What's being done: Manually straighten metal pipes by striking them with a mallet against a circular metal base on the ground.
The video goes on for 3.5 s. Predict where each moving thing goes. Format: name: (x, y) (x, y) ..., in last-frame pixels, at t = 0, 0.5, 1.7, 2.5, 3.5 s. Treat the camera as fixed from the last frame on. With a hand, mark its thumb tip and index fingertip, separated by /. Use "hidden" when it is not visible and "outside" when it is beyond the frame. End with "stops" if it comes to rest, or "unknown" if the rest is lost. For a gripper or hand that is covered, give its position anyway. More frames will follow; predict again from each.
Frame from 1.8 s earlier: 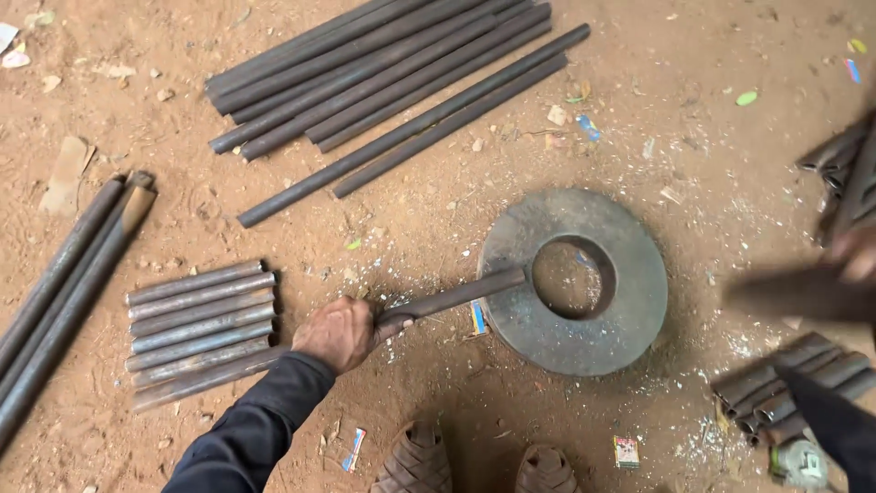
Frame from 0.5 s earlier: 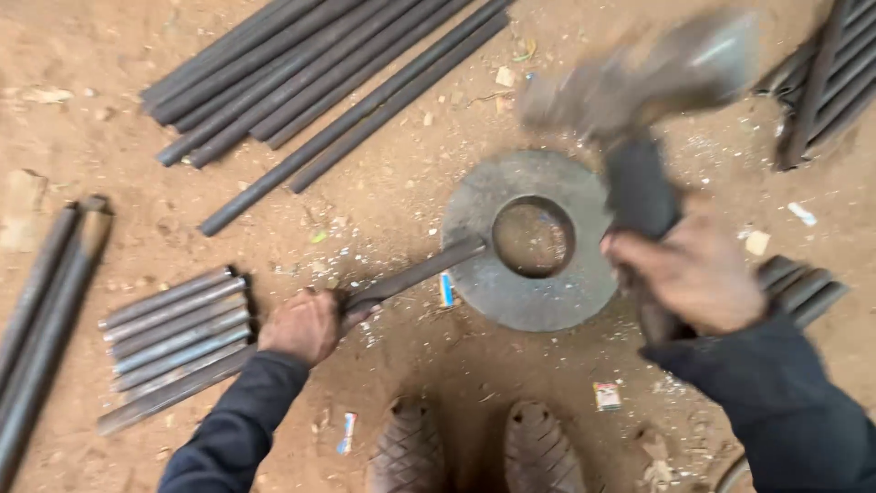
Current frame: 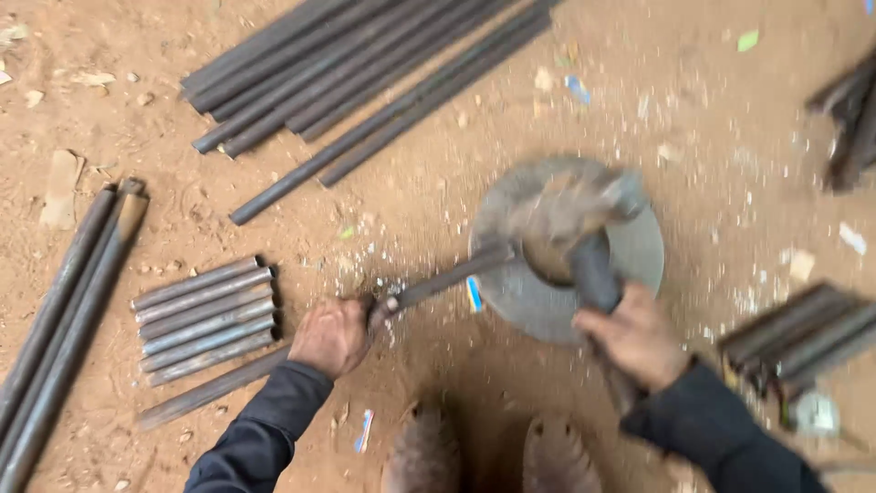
sledge hammer with black handle: (593, 267) (793, 171) (593, 236) (629, 326) (629, 326)
dark steel pipe with flattened ends: (331, 333) (321, 341) (304, 350) (230, 230) (381, 356)
left hand: (384, 313)/(354, 313) (387, 319)/(350, 316) (377, 327)/(344, 327) (285, 240)/(275, 258) (443, 349)/(409, 339)
right hand: (575, 319)/(575, 303) (689, 238)/(685, 239) (579, 291)/(580, 270) (609, 333)/(619, 314) (502, 333)/(488, 295)

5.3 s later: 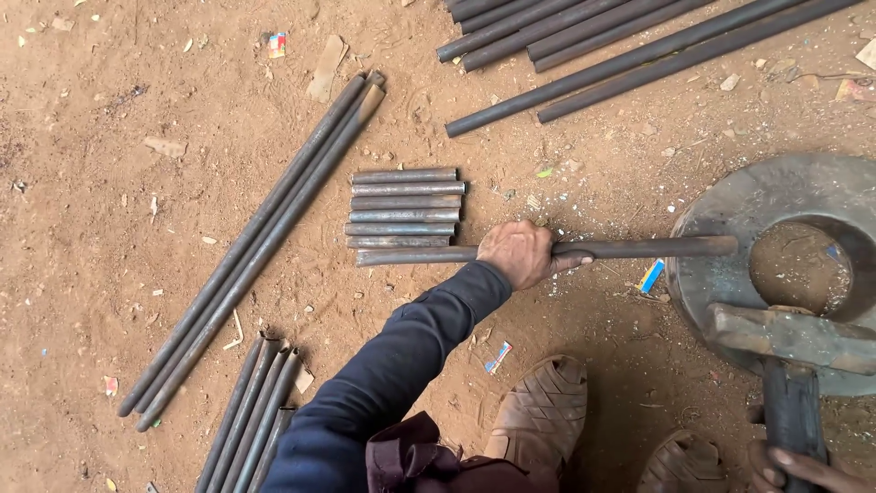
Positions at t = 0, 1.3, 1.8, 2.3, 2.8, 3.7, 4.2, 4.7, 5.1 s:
sledge hammer with black handle: hidden outside outside (856, 324) (857, 393) (811, 393) (847, 379) outside outside
dark steel pipe with flattened ends: (545, 251) (513, 249) (515, 253) (513, 256) (526, 257) (530, 249) (538, 247) (523, 254) (507, 259)
left hand: (585, 263)/(535, 258) (590, 262)/(539, 253) (591, 264)/(545, 255) (585, 258)/(542, 255) (593, 261)/(563, 242) (583, 254)/(522, 260) (582, 253)/(530, 250) (596, 270)/(537, 262) (580, 269)/(529, 257)

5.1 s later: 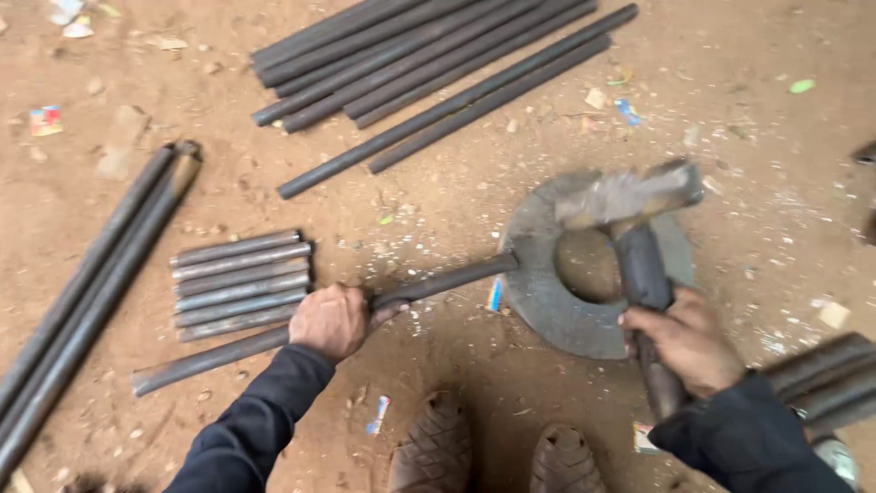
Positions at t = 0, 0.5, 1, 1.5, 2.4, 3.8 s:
sledge hammer with black handle: (641, 267) (618, 301) (630, 366) (623, 371) (617, 364) (621, 362)
dark steel pipe with flattened ends: (328, 322) (339, 317) (357, 304) (368, 315) (363, 316) (358, 316)
left hand: (398, 310)/(353, 311) (413, 309)/(369, 312) (391, 308)/(382, 278) (389, 319)/(377, 297) stops
right hand: (627, 320)/(628, 299) (602, 355)/(607, 348) (612, 409)/(619, 415) (602, 406)/(610, 413) (595, 404)/(598, 403) (595, 398)/(597, 392)

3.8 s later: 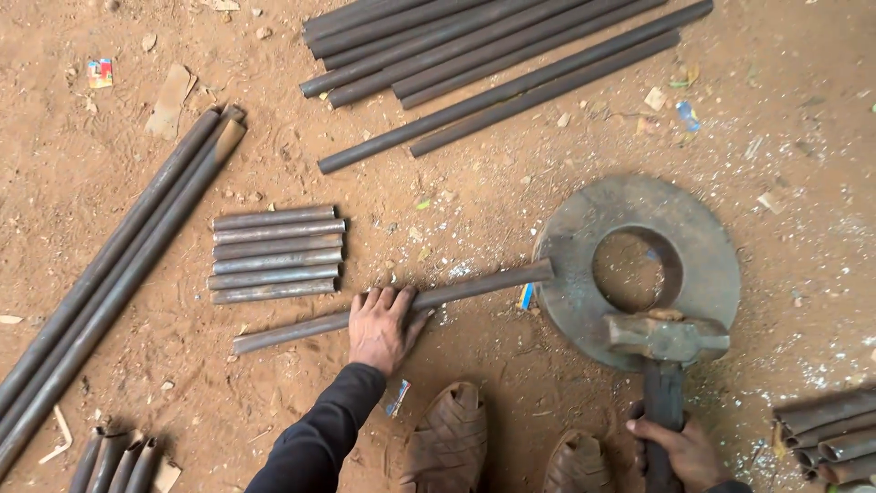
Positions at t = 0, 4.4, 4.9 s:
rusty dark steel pipe: (545, 95) (545, 95) (561, 55)
left hand: (423, 314)/(409, 289) (469, 94)/(457, 79) (481, 110)/(461, 66)

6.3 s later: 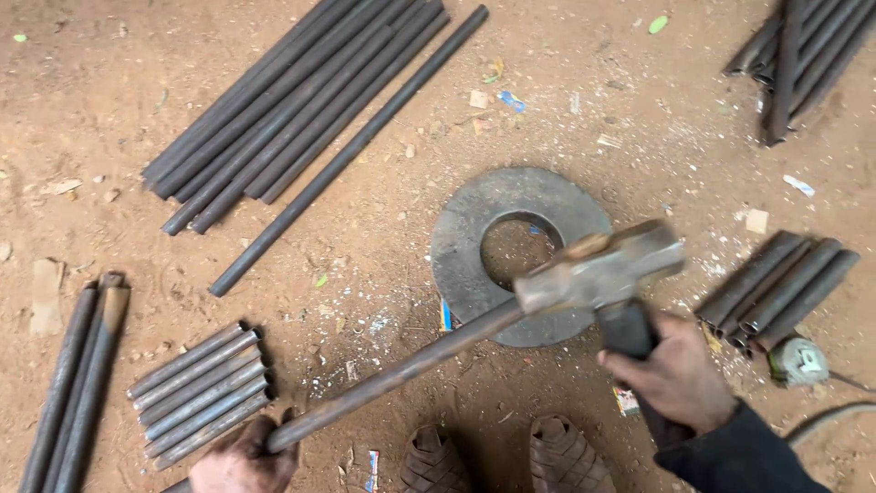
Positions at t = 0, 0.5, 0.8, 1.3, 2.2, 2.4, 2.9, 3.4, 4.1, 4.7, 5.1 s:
sledge hammer with black handle: (623, 322) (718, 311) (635, 351) (655, 330) (643, 342) (687, 315) (604, 343) (603, 352) (598, 348) (600, 359) (601, 356)
rusty dark steel pipe: (342, 404) (353, 405) (355, 393) (376, 399) (363, 397) (354, 407) (359, 400) (341, 419) (345, 407) (354, 401) (364, 395)
left hand: (285, 418)/(268, 439) (303, 417)/(287, 437) (311, 406)/(304, 417) (330, 420)/(318, 433) (319, 422)/(308, 432) (319, 426)/(306, 445) (330, 433)/(320, 442) (332, 450)/(313, 447) (325, 433)/(315, 436) (330, 423)/(328, 455) (339, 422)/(340, 467)
right hand: (600, 355)/(604, 325) (683, 345)/(694, 312) (624, 394)/(628, 343) (628, 362)/(634, 326) (624, 376)/(639, 333) (660, 339)/(676, 313) (590, 371)/(592, 350) (585, 370)/(592, 356) (580, 363)/(589, 362) (578, 369)/(586, 372) (579, 368)/(586, 370)

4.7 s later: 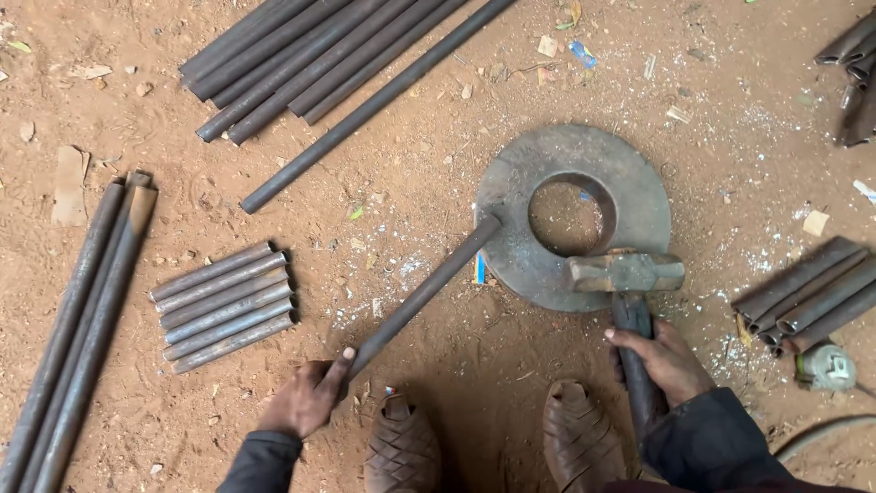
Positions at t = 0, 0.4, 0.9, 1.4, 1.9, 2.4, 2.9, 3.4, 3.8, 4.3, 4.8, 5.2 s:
sledge hammer with black handle: (632, 326) (634, 323) (631, 320) (631, 322) (633, 319) (629, 335) (687, 249) (773, 190) (592, 280) (848, 118) (690, 163) (591, 253)
rusty dark steel pipe: (376, 342) (395, 336) (400, 340) (404, 335) (403, 339) (340, 374) (346, 347) (344, 345) (348, 356) stops
left hand: (347, 361)/(340, 390) (361, 362)/(356, 403) (364, 361)/(368, 406) (363, 361)/(372, 406) (384, 371)/(377, 400) (358, 366)/(338, 373) (360, 337)/(334, 344) (362, 338)/(332, 343) (345, 345)/(345, 357) (363, 346)/(341, 344) (344, 343)/(342, 338) (357, 342)/(348, 345)
right hand: (610, 334)/(612, 337) (611, 333)/(613, 335) (609, 332)/(612, 329) (610, 333)/(611, 329) (612, 331)/(614, 328) (611, 371)/(609, 349) (632, 304)/(646, 272) (708, 246)/(732, 192) (600, 323)/(611, 306) (739, 165)/(739, 204) (655, 242)/(672, 184) (586, 307)/(594, 280)

